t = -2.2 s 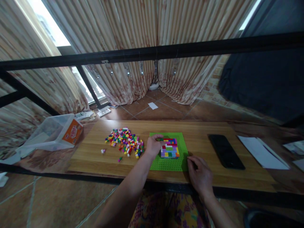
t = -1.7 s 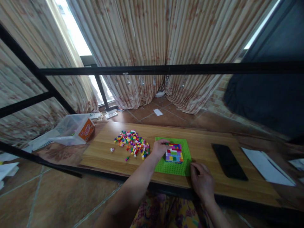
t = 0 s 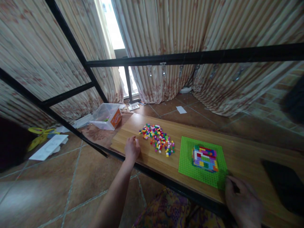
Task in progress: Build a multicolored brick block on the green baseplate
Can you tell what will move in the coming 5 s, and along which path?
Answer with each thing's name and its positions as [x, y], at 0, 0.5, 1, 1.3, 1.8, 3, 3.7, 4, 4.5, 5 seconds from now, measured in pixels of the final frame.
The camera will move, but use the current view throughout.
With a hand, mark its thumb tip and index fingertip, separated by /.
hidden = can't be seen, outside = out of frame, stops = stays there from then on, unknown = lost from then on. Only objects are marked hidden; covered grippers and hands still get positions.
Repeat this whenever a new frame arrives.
left hand: [139, 141]/[138, 138] [148, 143]/[150, 142] [147, 138]/[146, 136] [149, 139]/[147, 139] [155, 128]/[156, 126] [182, 144]/[183, 147] [196, 149]/[198, 150] [197, 148]/[199, 150] [198, 149]/[199, 149] [198, 149]/[198, 147]

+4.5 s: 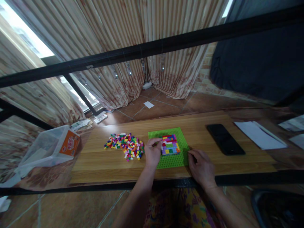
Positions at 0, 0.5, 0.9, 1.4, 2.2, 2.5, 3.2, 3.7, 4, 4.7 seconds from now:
small white brick: hidden hidden hidden hidden hidden [152, 146] [160, 142] [161, 142] hidden hidden
left hand: [161, 141]/[163, 141] [162, 141]/[161, 139] [162, 141]/[162, 140] [133, 144]/[136, 140] [140, 139]/[142, 140] [155, 143]/[158, 146] [159, 141]/[161, 141] [159, 141]/[161, 140] [158, 142]/[162, 142] [132, 165]/[132, 160]

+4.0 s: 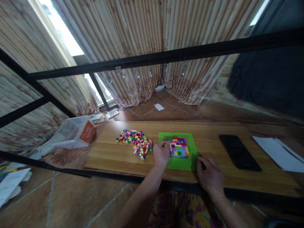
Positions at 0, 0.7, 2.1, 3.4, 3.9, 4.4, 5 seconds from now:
small blue-purple brick: hidden hidden [141, 153] hidden [156, 160] [191, 150] [171, 142]
left hand: [168, 143]/[172, 144] [140, 160]/[141, 156] [143, 154]/[141, 154] [153, 159]/[153, 160] [145, 155]/[147, 153] [144, 154]/[145, 149] [163, 151]/[165, 144]
right hand: [199, 161]/[197, 159] [199, 162]/[198, 160] [200, 161]/[199, 158] [152, 157]/[152, 161] [157, 158]/[157, 160] [192, 150]/[193, 149] [172, 145]/[169, 141]

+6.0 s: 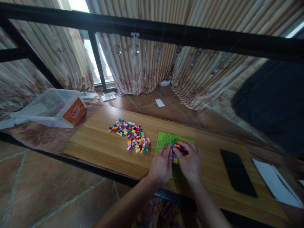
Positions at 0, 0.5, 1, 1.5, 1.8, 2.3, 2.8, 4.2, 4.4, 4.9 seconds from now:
left hand: [171, 156]/[173, 148] [170, 157]/[173, 148] [148, 144]/[148, 144] [151, 141]/[151, 142] [169, 164]/[172, 166] [174, 174]/[172, 166] [161, 164]/[165, 164] [159, 162]/[160, 156] [158, 163]/[160, 155] [160, 165]/[162, 157]
right hand: [175, 147]/[177, 143] [174, 146]/[175, 144] [199, 162]/[198, 159] [207, 169]/[204, 166] [177, 167]/[173, 161] [176, 171]/[173, 172] [179, 150]/[179, 150] [173, 163]/[171, 160] [161, 164]/[159, 161] [168, 163]/[165, 160]

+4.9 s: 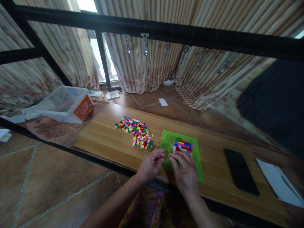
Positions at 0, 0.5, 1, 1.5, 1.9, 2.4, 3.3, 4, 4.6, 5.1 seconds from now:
small magenta brick: [169, 156] [181, 146] [180, 145] hidden hidden hidden hidden hidden hidden hidden
small green brick: hidden hidden hidden hidden hidden [152, 147] [149, 148] [161, 153] [178, 154] [188, 150]
left hand: [164, 160]/[166, 153] [164, 160]/[166, 159] [164, 160]/[167, 159] [164, 160]/[166, 159] [163, 160]/[167, 159] [157, 163]/[162, 163] [147, 153]/[148, 152] [151, 157]/[150, 152] stops
right hand: [172, 158]/[169, 156] [184, 148]/[182, 147] [182, 147]/[181, 146] [184, 144]/[185, 141] [183, 144]/[184, 141] [166, 149]/[162, 146] [151, 149]/[148, 149] [162, 156]/[159, 152] [178, 156]/[176, 151] [190, 153]/[188, 150]

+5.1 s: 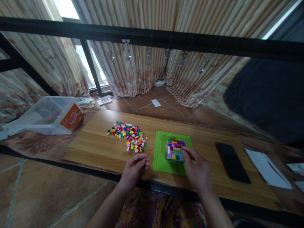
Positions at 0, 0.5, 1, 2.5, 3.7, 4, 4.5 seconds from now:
small green brick: [181, 149] [176, 146] [176, 146] hidden hidden hidden hidden
small pink brick: [144, 160] [144, 160] [144, 160] [149, 162] [183, 147] [180, 146] [179, 145]
right hand: [183, 152]/[181, 149] [178, 147]/[177, 145] [177, 147]/[177, 144] [152, 165]/[149, 164] [183, 147]/[182, 145] [181, 146]/[184, 144] [180, 145]/[183, 142]

